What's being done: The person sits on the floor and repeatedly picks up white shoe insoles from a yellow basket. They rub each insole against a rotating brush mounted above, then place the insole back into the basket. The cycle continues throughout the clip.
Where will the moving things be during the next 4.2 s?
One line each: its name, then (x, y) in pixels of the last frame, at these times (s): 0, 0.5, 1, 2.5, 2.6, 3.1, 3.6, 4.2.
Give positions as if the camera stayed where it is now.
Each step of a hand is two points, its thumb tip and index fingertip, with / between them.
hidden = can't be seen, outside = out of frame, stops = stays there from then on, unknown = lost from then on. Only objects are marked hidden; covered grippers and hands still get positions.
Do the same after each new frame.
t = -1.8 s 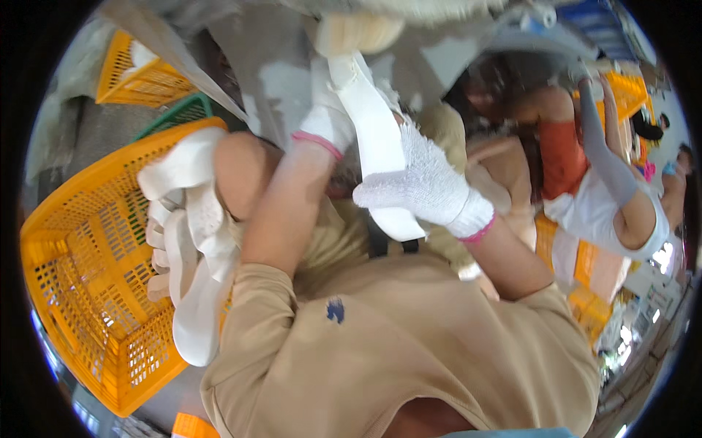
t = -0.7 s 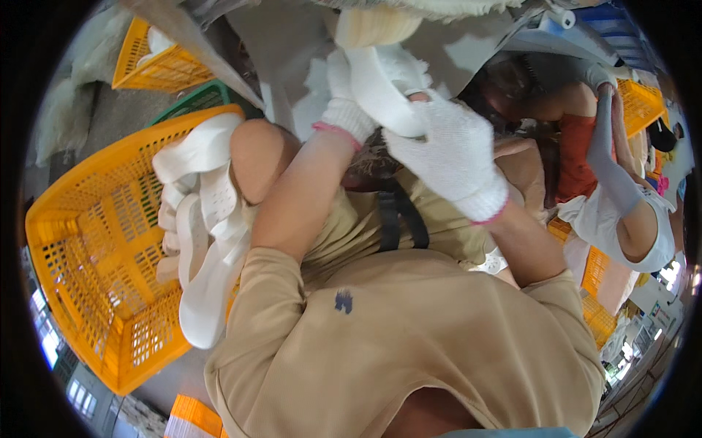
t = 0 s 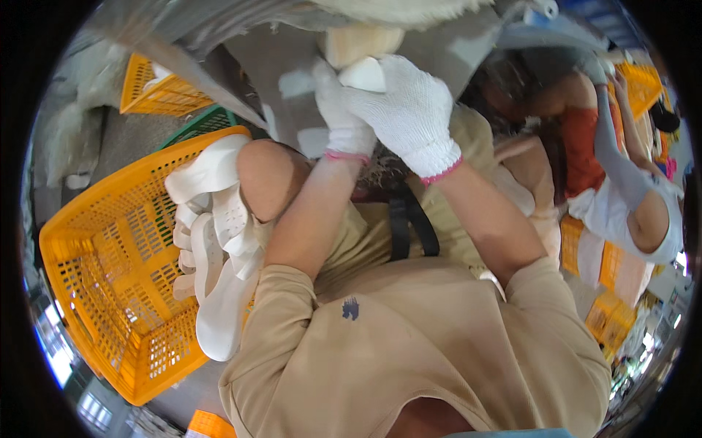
white shoe sole: (363, 77) (406, 158) (370, 88) (472, 149) (433, 146) (466, 124) hidden hidden
white shoe sole: (205, 256) (205, 256) (205, 256) (205, 256) (205, 256) (205, 256) (201, 250) (420, 150)
left hand: (323, 66)/(347, 52) (334, 59)/(355, 51) (335, 70)/(361, 60) (430, 100)/(474, 137) (363, 81)/(409, 85) (376, 82)/(396, 86) (214, 245)/(197, 242) (400, 128)/(410, 118)
right hand: (350, 97)/(377, 78) (360, 126)/(364, 90) (362, 132)/(369, 115) (501, 168)/(479, 155) (453, 194)/(471, 144) (493, 199)/(496, 161) (502, 173)/(501, 155) (474, 187)/(471, 163)

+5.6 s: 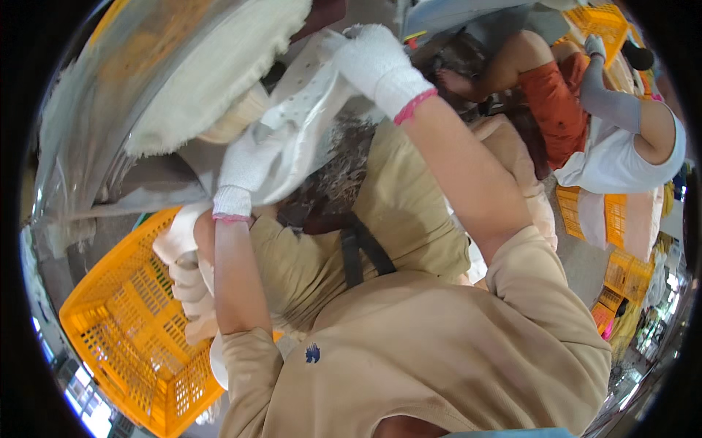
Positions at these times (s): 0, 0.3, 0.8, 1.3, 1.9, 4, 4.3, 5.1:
white shoe sole: (302, 115) (351, 94) (298, 168) (271, 134) (296, 168) (272, 125) (294, 143) (296, 172)
left hand: (280, 132)/(264, 126) (342, 68)/(338, 69) (252, 126)/(292, 100) (251, 110)/(281, 94) (255, 103)/(303, 84) (253, 115)/(270, 93) (244, 124)/(277, 102) (268, 109)/(283, 102)
right hand: (327, 52)/(341, 51) (355, 154)/(361, 87) (333, 219)/(308, 183) (260, 149)/(278, 128) (255, 178)/(274, 142) (257, 149)/(280, 126) (269, 190)/(281, 143) (313, 218)/(322, 198)

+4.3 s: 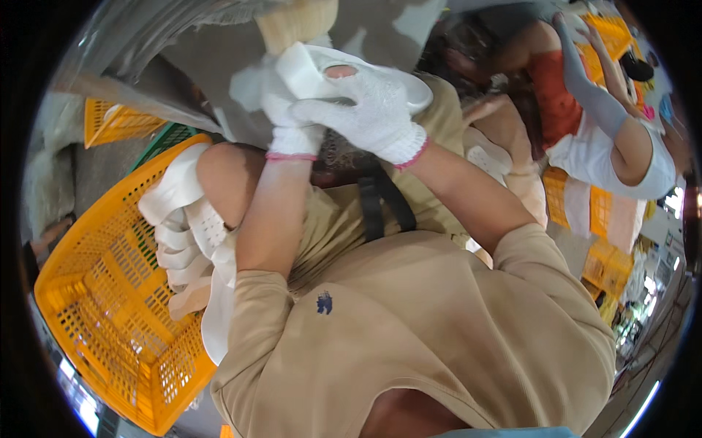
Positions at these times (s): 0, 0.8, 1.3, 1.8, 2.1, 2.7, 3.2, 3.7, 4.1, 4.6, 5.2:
white shoe sole: (335, 77) (332, 108) (363, 110) (366, 115) (365, 123) (403, 83) (376, 108) hidden hidden hidden hidden
white shoe sole: (208, 228) (208, 228) (208, 228) (208, 228) (208, 228) (208, 228) (208, 228) (208, 228) (185, 302) (428, 119) (391, 26)
left hand: (268, 62)/(305, 46) (295, 51)/(311, 47) (289, 59)/(305, 46) (316, 49)/(319, 43) (271, 63)/(297, 48) (382, 109)/(403, 104) (287, 64)/(318, 46) (213, 235)/(211, 223) (162, 349)/(151, 336) (339, 116)/(345, 104) (353, 7)/(362, 5)
right hand: (304, 119)/(321, 74) (350, 153)/(358, 135) (390, 172)/(398, 153) (396, 139)/(402, 116) (408, 173)/(414, 142) (466, 147)/(456, 133) (404, 168)/(411, 109) (528, 165)/(530, 147) (387, 194)/(372, 154) (465, 181)/(458, 140) (430, 43)/(434, 24)

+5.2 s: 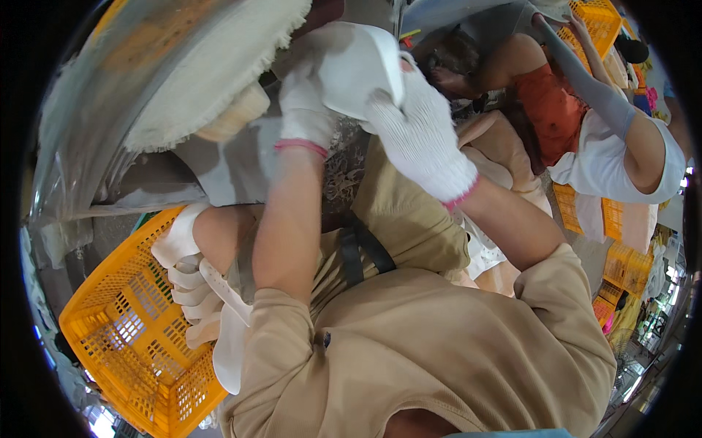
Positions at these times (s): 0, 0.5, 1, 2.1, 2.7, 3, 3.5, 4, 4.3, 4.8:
white shoe sole: (349, 71) (338, 129) (298, 98) (283, 134) (299, 152) (302, 165) (288, 136) (271, 127) (271, 121) (275, 130)
left hand: (313, 55)/(325, 48) (322, 107)/(320, 99) (279, 112)/(270, 113) (254, 110)/(283, 93) (248, 102)/(284, 87) (259, 108)/(302, 91) (240, 109)/(281, 86) (239, 115)/(271, 93) (238, 118)/(258, 99) (242, 124)/(269, 96)
right hand: (376, 91)/(382, 65) (322, 92)/(341, 75) (323, 54)/(337, 43) (293, 167)/(296, 148) (254, 176)/(260, 163) (289, 206)/(288, 173) (287, 175)/(289, 142) (257, 169)/(273, 137) (259, 160)/(283, 131) (264, 173)/(270, 139)

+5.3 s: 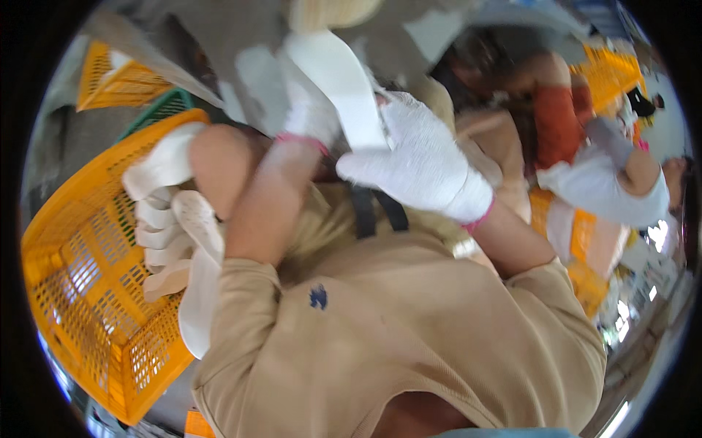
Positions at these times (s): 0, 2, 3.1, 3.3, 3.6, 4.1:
white shoe sole: (346, 93) (440, 132) hidden hidden hidden hidden
white shoe sole: (161, 162) (161, 162) (146, 201) (243, 169) (457, 94) (403, 24)
left hand: (300, 37)/(340, 27) (394, 79)/(427, 91) (149, 194)/(147, 180) (212, 221)/(218, 190) (381, 122)/(371, 111) (348, 1)/(361, 1)
right hand: (346, 146)/(352, 110) (467, 169)/(449, 138) (442, 138)/(449, 101) (369, 170)/(345, 142) (490, 151)/(480, 136) (455, 41)/(453, 29)

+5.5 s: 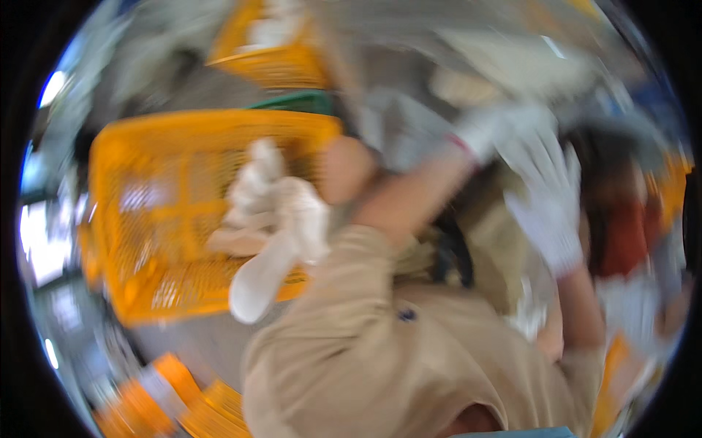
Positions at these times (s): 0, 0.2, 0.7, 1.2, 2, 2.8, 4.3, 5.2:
white shoe sole: (524, 126) (497, 150) (471, 125) (473, 179) (469, 162) (466, 125) (473, 137) (468, 149)
left hand: (520, 125)/(528, 127) (463, 112)/(490, 111) (437, 87)/(463, 89) (439, 83)/(475, 108) (441, 85)/(484, 98) (425, 79)/(449, 83) (428, 95)/(467, 97) (417, 93)/(433, 88)
right hand: (522, 185)/(517, 146) (499, 195)/(492, 174) (457, 148)/(475, 137) (451, 180)/(461, 143) (461, 218)/(476, 202) (441, 144)/(466, 123) (494, 172)/(484, 144) (462, 174)/(476, 135)

